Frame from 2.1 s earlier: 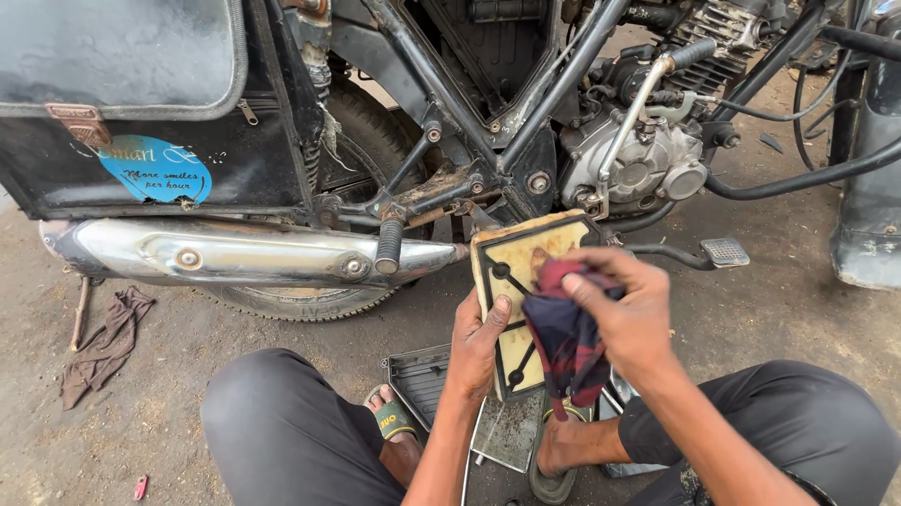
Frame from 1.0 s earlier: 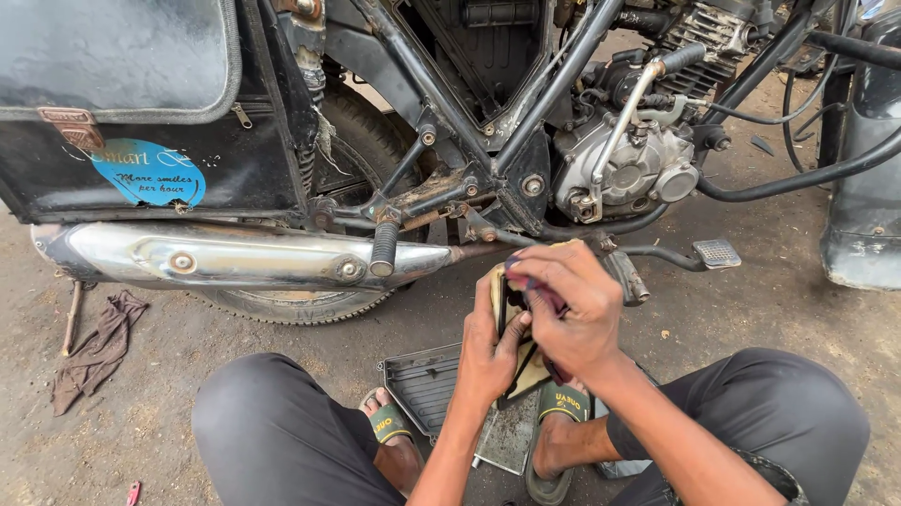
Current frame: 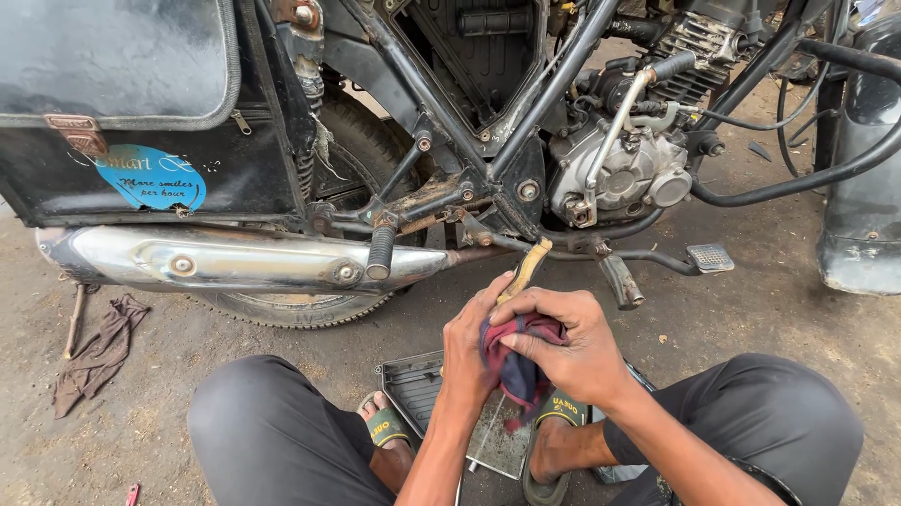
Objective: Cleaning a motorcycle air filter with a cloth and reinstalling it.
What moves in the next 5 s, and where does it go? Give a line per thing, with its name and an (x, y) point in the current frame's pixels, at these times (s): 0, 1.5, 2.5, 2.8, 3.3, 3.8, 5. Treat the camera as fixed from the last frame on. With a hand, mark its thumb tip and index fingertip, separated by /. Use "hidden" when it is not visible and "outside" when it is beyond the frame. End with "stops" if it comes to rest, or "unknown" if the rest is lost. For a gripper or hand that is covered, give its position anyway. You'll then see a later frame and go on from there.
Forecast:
yellow foam air filter with black frame: (515, 292) (497, 301) (501, 302) (501, 297) (510, 320) (463, 287) (461, 280)
red and navy cloth: (521, 358) (559, 324) (558, 346) (581, 352) (533, 315) (555, 280) (520, 349)
left hand: (512, 325)/(509, 271) (500, 326)/(523, 278) (492, 322)/(509, 272) (499, 313)/(501, 269) (502, 310)/(487, 282) (431, 285)/(401, 264) (433, 289)/(396, 258)
right hand: (514, 322)/(511, 305) (537, 303)/(546, 292) (572, 265)/(568, 288) (532, 367)/(567, 357) (514, 268)/(503, 250) (565, 220)/(582, 218) (519, 301)/(512, 283)

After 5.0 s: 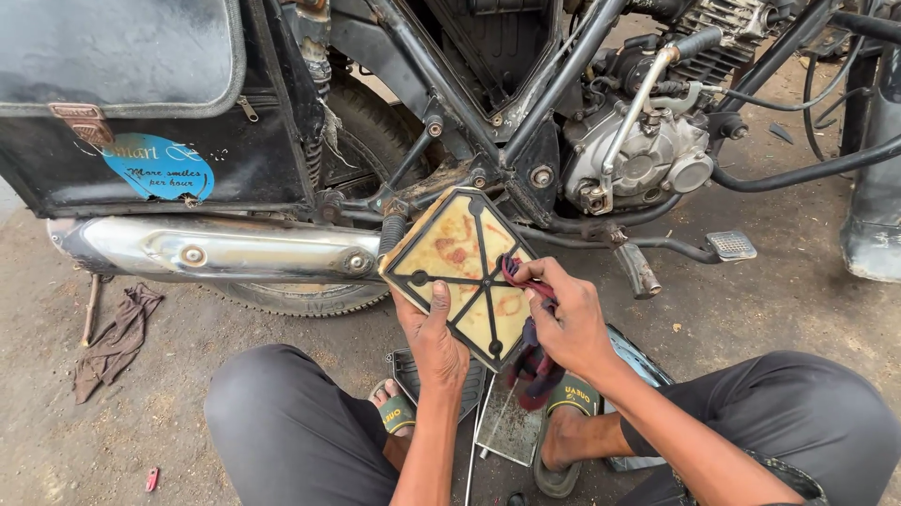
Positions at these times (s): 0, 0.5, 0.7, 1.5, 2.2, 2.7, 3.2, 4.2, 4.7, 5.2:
yellow foam air filter with black frame: (472, 274) (469, 274) (478, 277) (489, 291) (491, 279) (492, 292) (485, 275) (495, 270) (512, 268) (462, 238)
red and navy cloth: (532, 344) (541, 356) (547, 347) (505, 287) (488, 296) (616, 330) (526, 352) (555, 368) (570, 377) (549, 270)
left hand: (443, 284)/(405, 252) (453, 285)/(420, 257) (459, 285)/(428, 257) (470, 285)/(456, 258) (466, 280)/(447, 258) (439, 288)/(425, 260) (463, 286)/(462, 257) (470, 282)/(478, 259) (511, 296)/(486, 257) (476, 261)/(449, 233)
right hand: (531, 295)/(524, 277) (538, 298)/(534, 267) (538, 289)/(542, 270) (516, 314)/(500, 280) (516, 324)/(487, 296) (581, 287)/(584, 263) (529, 336)/(535, 310) (525, 347)/(529, 317) (536, 322)/(558, 314) (500, 320)/(515, 295)

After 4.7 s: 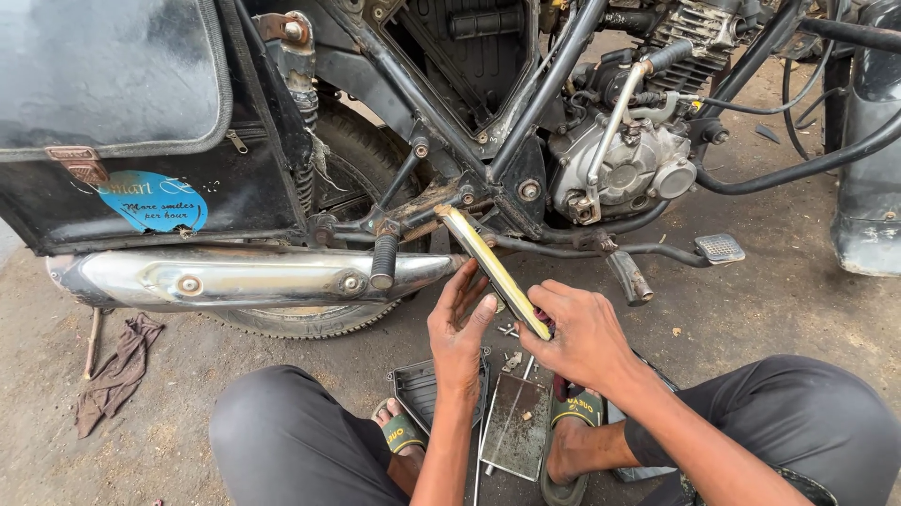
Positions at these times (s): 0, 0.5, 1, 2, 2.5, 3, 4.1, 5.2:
yellow foam air filter with black frame: (496, 273) (443, 247) (434, 58) (432, 87) (456, 67) (397, 102) (425, 93) (433, 111)
red and navy cloth: (558, 377) (530, 273) (504, 175) (480, 135) (524, 141) (457, 131) (485, 118) (496, 167)
left hand: (496, 301)/(472, 264) (457, 269)/(431, 242) (431, 83)/(408, 56) (403, 77)/(385, 47) (386, 68)/(365, 39) (354, 84)/(350, 103) (404, 92)/(389, 85) (377, 92)/(374, 76)
right hand: (521, 325)/(543, 315) (485, 325)/(498, 299) (482, 147)/(491, 126) (468, 158)/(478, 136) (505, 118)/(503, 88) (434, 187)/(447, 134) (483, 166)/(473, 123) (466, 161)/(466, 138)

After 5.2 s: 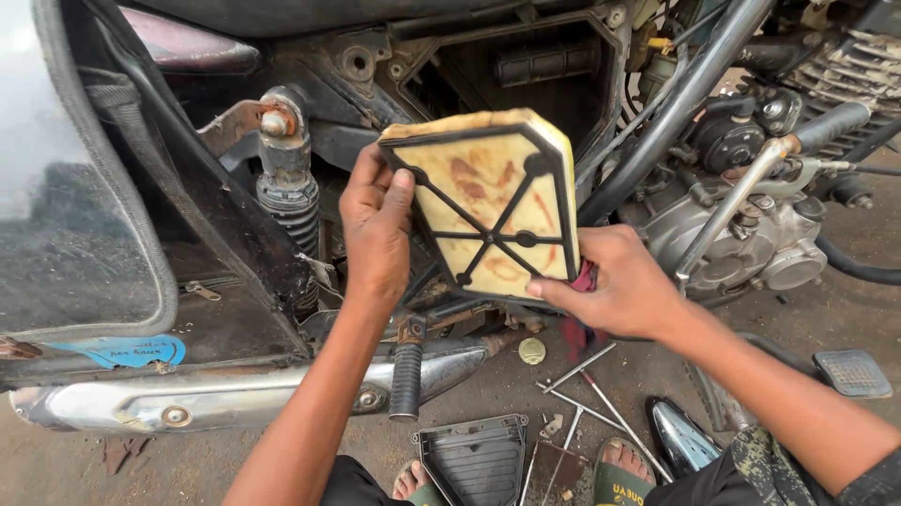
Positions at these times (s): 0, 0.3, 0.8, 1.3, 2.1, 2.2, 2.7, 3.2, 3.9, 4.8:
yellow foam air filter with black frame: (489, 204) (534, 149) (480, 157) (482, 149) (516, 136) (516, 137) (491, 170) (488, 172) (481, 154) (491, 134)
red and navy cloth: (580, 306) (631, 254) (541, 258) (539, 253) (621, 268) (618, 272) (559, 288) (562, 280) (566, 268) (588, 268)
left hand: (407, 171)/(403, 138) (431, 170)/(387, 83) (453, 204)/(413, 102) (467, 177)/(419, 97) (473, 140)/(416, 63) (474, 145)/(423, 70) (424, 160)/(415, 87) (468, 185)/(421, 110) (460, 157)/(412, 86) (460, 97)/(437, 90)
right hand: (535, 290)/(535, 246) (578, 235)/(586, 199) (535, 252)/(530, 180) (535, 246)/(525, 176) (573, 233)/(585, 202) (574, 226)/(578, 204) (546, 268)/(562, 214) (556, 268)/(562, 211) (549, 254)/(556, 200) (537, 231)/(555, 177)

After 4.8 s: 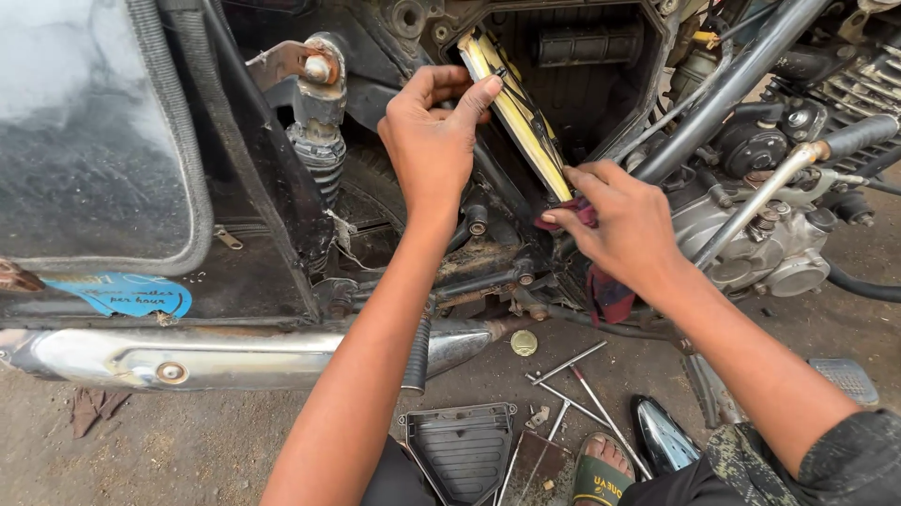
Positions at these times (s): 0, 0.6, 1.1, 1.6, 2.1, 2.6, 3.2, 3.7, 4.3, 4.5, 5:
yellow foam air filter with black frame: (518, 115) (512, 101) (538, 99) (547, 125) (557, 157) stops
red and navy cloth: (597, 260) (617, 241) (633, 225) (619, 243) (623, 281) (628, 270) (707, 224) (613, 72) (585, 60) (583, 62) (570, 50)
left hand: (493, 74)/(468, 67) (492, 67)/(461, 68) (514, 50)/(492, 59) unknown
right hand: (549, 220)/(572, 168) (561, 200)/(569, 164) (587, 186)/(613, 148) (599, 184)/(629, 175) (634, 230)/(612, 233) (650, 262)/(579, 263) (696, 205)/(707, 202) (618, 60)/(625, 40) (594, 64)/(592, 44) (594, 68)/(589, 42) (563, 70)/(566, 27)

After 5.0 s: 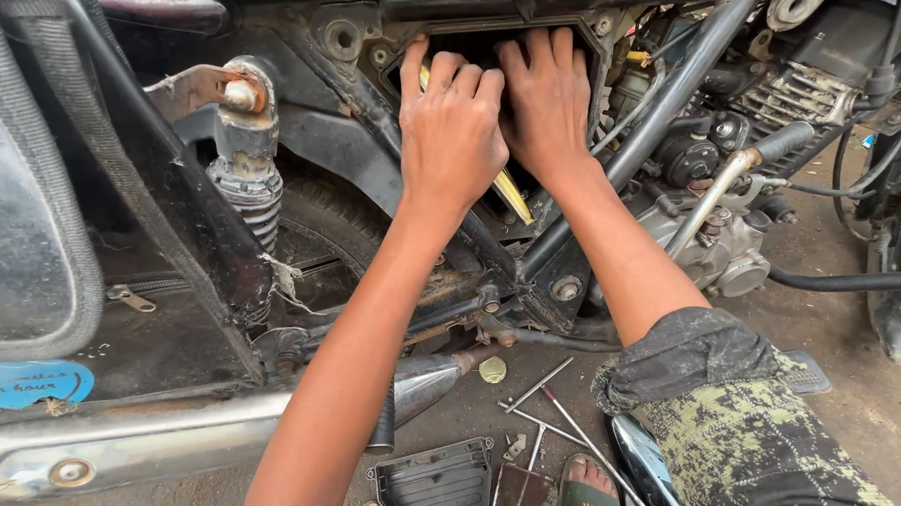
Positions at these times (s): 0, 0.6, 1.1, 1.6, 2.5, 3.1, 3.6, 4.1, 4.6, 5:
red and navy cloth: (510, 72) (494, 58) (557, 59) (524, 111) hidden (624, 302) (624, 350) (493, 377) (562, 355) (563, 390)
left hand: (479, 106)/(487, 92) (486, 105)/(498, 90) (483, 102)/(491, 94) (493, 113)/(484, 75) (450, 101)/(465, 70) (600, 287)/(602, 252) (652, 394)/(633, 343) (476, 326)/(470, 322) (540, 334)/(548, 327) (504, 398)/(506, 379)
right hand: (505, 92)/(503, 50) (494, 65)/(510, 59) (528, 49)/(557, 42) (520, 154)/(514, 85) (488, 79)/(483, 64) (619, 270)/(624, 250) (617, 344)/(610, 318) (496, 401)/(483, 394) (565, 348)/(569, 342) (578, 376)/(584, 371)

